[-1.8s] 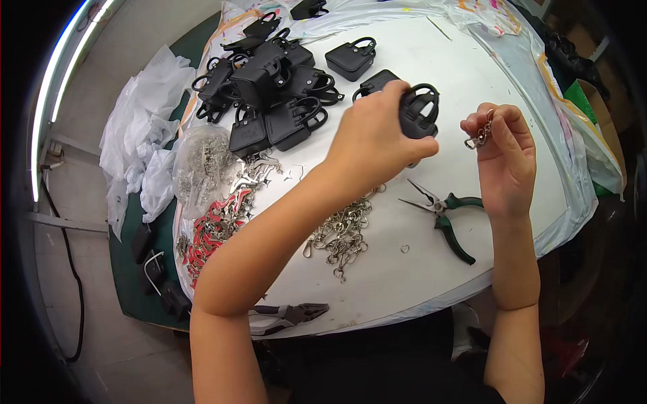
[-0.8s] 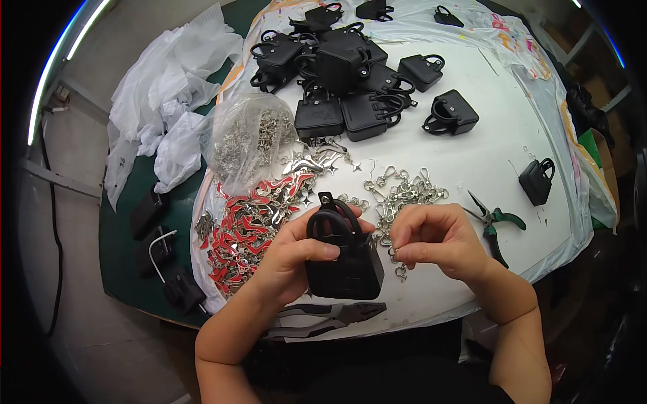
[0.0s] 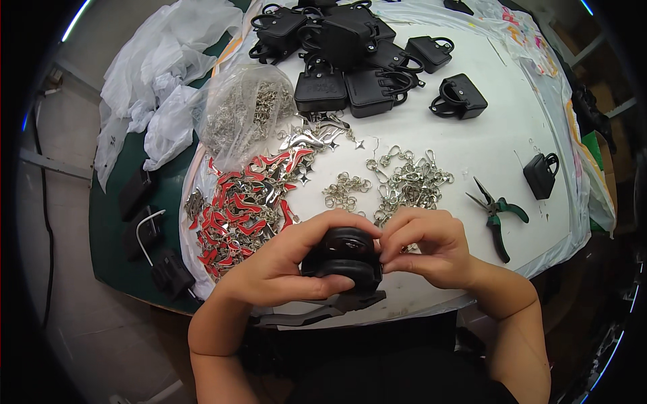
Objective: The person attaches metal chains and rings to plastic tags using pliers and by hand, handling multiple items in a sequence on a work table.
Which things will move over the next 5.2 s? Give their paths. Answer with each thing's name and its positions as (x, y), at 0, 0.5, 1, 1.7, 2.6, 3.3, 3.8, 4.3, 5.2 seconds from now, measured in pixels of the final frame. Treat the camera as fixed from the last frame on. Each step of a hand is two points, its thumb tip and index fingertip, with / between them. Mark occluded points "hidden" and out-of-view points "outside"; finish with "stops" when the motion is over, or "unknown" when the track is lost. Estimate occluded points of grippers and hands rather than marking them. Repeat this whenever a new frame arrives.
black miniature handbag: (344, 263) (337, 265) (338, 261) (335, 263) (365, 292) (364, 288) (360, 282) (338, 283) (338, 295)
grey-handled combination pliers: (334, 306) (334, 306) (334, 306) (334, 306) (311, 318) (312, 304) (282, 292) (281, 299) (286, 312)
green-handled needle-nose pliers: (495, 210) (495, 210) (495, 210) (495, 210) (495, 210) (495, 210) (496, 212) (424, 284) (434, 293)
silver clasp with short chain: hidden hidden hidden hidden hidden hidden (374, 279) (377, 282) (381, 294)
left hand: (347, 289)/(367, 225) (344, 268)/(359, 206) (344, 281)/(360, 216) (340, 288)/(355, 228) (283, 340)/(263, 329) (275, 330)/(264, 314) (254, 312)/(240, 277) (254, 313)/(239, 277) (254, 320)/(236, 283)
right hand: (383, 263)/(381, 254) (379, 263)/(371, 244) (376, 264)/(375, 251) (378, 256)/(382, 246) (400, 288)/(400, 287) (391, 298)/(389, 296) (496, 236)/(511, 198) (438, 301)/(444, 251) (443, 317)/(446, 262)

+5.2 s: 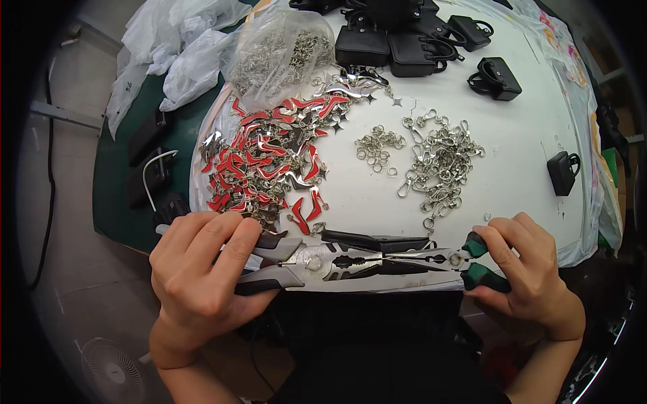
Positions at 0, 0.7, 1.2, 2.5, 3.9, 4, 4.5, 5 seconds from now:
black miniature handbag: (374, 245) (371, 261) (392, 232) (392, 231) (392, 231) (392, 231) (391, 238) (391, 253)
grey-handled combination pliers: (304, 265) (317, 288) (350, 273) stops
green-handled needle-nose pliers: (465, 261) (468, 260) (522, 178) stops
silver clasp with short chain: (414, 252) (413, 260) (421, 232) hidden hidden hidden hidden hidden
red high-heel charm with chain: hidden hidden hidden (338, 116) (423, 175) (421, 202) (443, 266) (430, 250)
small silver jump ring: hidden hidden hidden (374, 158) (427, 166) (416, 195) (415, 275) (402, 230)
left hand: (265, 273)/(253, 224) (340, 297)/(332, 251) (372, 249)/(394, 205) (340, 124)/(341, 115) (343, 201)/(327, 166) (375, 263)/(365, 231) (370, 232)/(369, 203) (389, 242)/(389, 217)
right hand: (465, 291)/(479, 229) (469, 281)/(478, 225) (518, 198)/(533, 169) (386, 171)/(382, 157) (431, 173)/(436, 162) (428, 196)/(427, 188) (421, 281)/(422, 267) (400, 242)/(404, 232)

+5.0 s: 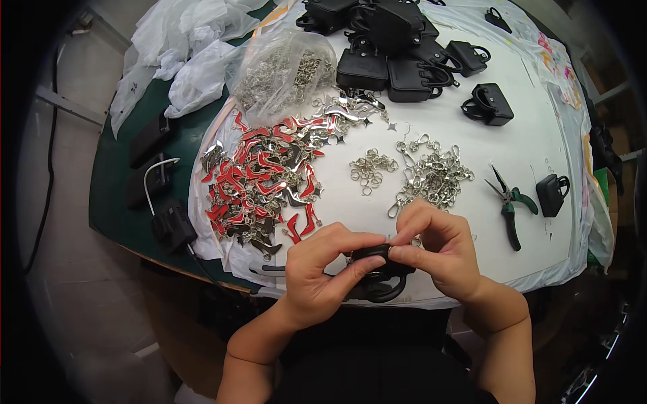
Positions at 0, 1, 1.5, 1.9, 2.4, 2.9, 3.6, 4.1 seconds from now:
black miniature handbag: (378, 269) (381, 261) (377, 275) (383, 272) (377, 249) (366, 236) (357, 230) (361, 233)
red high-heel charm with chain: (415, 267) (393, 239) hidden hidden hidden hidden hidden hidden
small silver jump ring: (390, 248) (392, 252) (392, 256) (391, 258) (390, 262) (393, 265) (385, 261) hidden
left hand: (377, 258)/(378, 235) (388, 274)/(388, 248) (379, 270)/(374, 245) (385, 277)/(384, 248) (382, 278)/(382, 258) (374, 272)/(383, 269) (359, 266)/(369, 265) (371, 265)/(377, 263)
right hand: (387, 259)/(392, 250) (385, 265)/(397, 248) (381, 271)/(382, 246) (382, 266)/(385, 245) (403, 274)/(394, 254) (400, 267)/(407, 260) (390, 273)/(398, 259) (386, 268)/(397, 257)

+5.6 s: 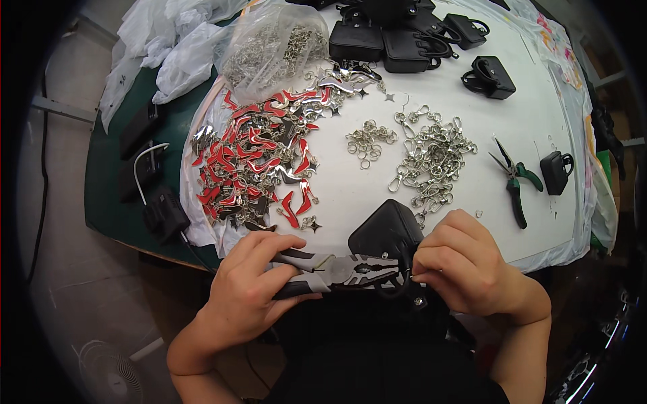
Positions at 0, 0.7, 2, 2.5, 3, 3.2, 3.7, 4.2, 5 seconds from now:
black miniature handbag: (387, 239) (385, 235) (355, 227) (352, 226) (370, 225) (394, 232) (368, 236) (372, 231) (354, 230)
grey-handled combination pliers: (326, 273) (324, 266) (292, 264) (293, 266) (296, 252) (304, 272) (322, 269) stops
green-handled needle-nose pliers: (515, 174) (515, 174) (460, 268) (459, 271) (470, 260) (490, 261) (459, 269) (520, 173) (518, 164)
red high-heel charm with chain: hidden (424, 256) (403, 251) (401, 251) (416, 239) (439, 232) (408, 250) (394, 243) hidden
small silver jump ring: (403, 270) (402, 268) (378, 270) (381, 271) (390, 260) (412, 260) (380, 266) (371, 223) (367, 207)
left hand: (312, 295)/(293, 276) (296, 284)/(277, 267) (280, 272)/(264, 230) (276, 269)/(257, 223) (288, 270)/(268, 228) (303, 288)/(280, 254) (393, 297)/(375, 280) (365, 231)/(364, 217) (353, 226)/(358, 204)
right hand: (414, 273)/(418, 263) (431, 260)/(442, 232) (459, 300)/(466, 244) (465, 305)/(464, 252) (466, 292)/(482, 235) (481, 290)/(503, 232) (462, 296)/(475, 244) (517, 185)/(529, 167) (375, 171)/(372, 162)

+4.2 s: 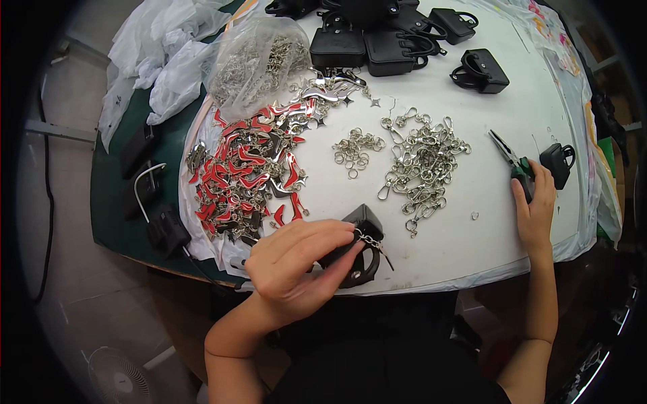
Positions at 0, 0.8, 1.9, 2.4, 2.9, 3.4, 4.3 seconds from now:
black miniature handbag: (359, 242) (343, 241) (181, 331) hidden hidden hidden hidden
red high-heel charm with chain: (382, 254) hidden (195, 310) hidden hidden hidden hidden
small silver jump ring: (358, 234) (355, 218) hidden hidden hidden hidden hidden
small silver jump ring: (353, 174) (353, 174) (412, 171) (469, 143) (473, 148) (462, 157) (471, 151)
silver clasp with short chain: hidden hidden hidden hidden (404, 129) (409, 106) (447, 141)
left hand: (354, 242)/(349, 229) (342, 236)/(345, 215) (172, 331)/(168, 319) (354, 163)/(355, 138) (405, 132)/(406, 114) (413, 106)/(408, 105) (449, 139)/(443, 114)
right hand: (517, 181)/(529, 162) (365, 179)/(362, 170) (425, 166)/(415, 160) (472, 146)/(464, 136) (468, 155)/(463, 146) (453, 164)/(448, 155) (458, 160)/(454, 157)

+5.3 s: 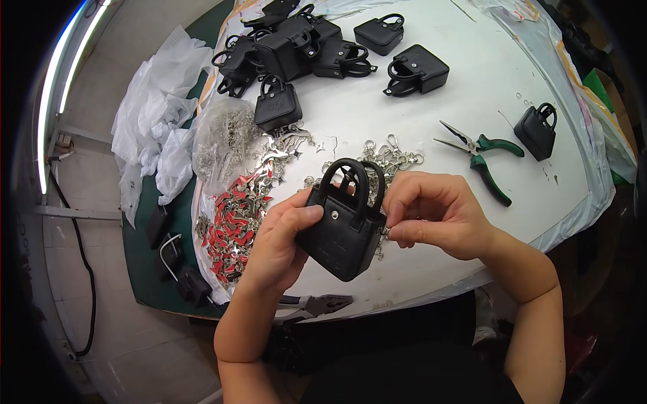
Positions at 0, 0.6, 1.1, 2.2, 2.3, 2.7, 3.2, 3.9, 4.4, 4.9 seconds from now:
black miniature handbag: (342, 230) (340, 253) (343, 274) (330, 280) (330, 279) (333, 278) (338, 286) (317, 286) (319, 286) (371, 277)
grey-handled combination pliers: (305, 307) (305, 307) (309, 307) (294, 306) (296, 305) (298, 304) (279, 302) (270, 310) (270, 310) (289, 310)
green-handled needle-nose pliers: (478, 150) (478, 150) (478, 150) (478, 150) (478, 150) (478, 150) (501, 150) (397, 292) (402, 292) (442, 277)
small silver jump ring: (385, 232) hidden hidden hidden (347, 296) (354, 292) (339, 297) (322, 304) (324, 301) (382, 286)
silver clasp with short chain: (383, 242) (405, 224) hidden hidden hidden (364, 276) (348, 276) (332, 278) (334, 277) (390, 265)
left hand: (313, 206)/(339, 190) (324, 283)/(314, 227) (319, 317)/(298, 293) (269, 330)/(252, 317) (269, 329)/(254, 316) (268, 326)/(251, 313) (256, 315)/(236, 301) (250, 319)/(237, 286) (248, 316)/(232, 284) (296, 324)/(266, 300)
right hand: (392, 237)/(393, 225) (380, 245)/(381, 233) (368, 257)/(360, 249) (352, 287)/(349, 284) (351, 288)/(349, 285) (371, 280)/(368, 259) (502, 165)/(508, 129) (419, 314)/(405, 257) (422, 320)/(405, 263) (450, 307)/(456, 240)

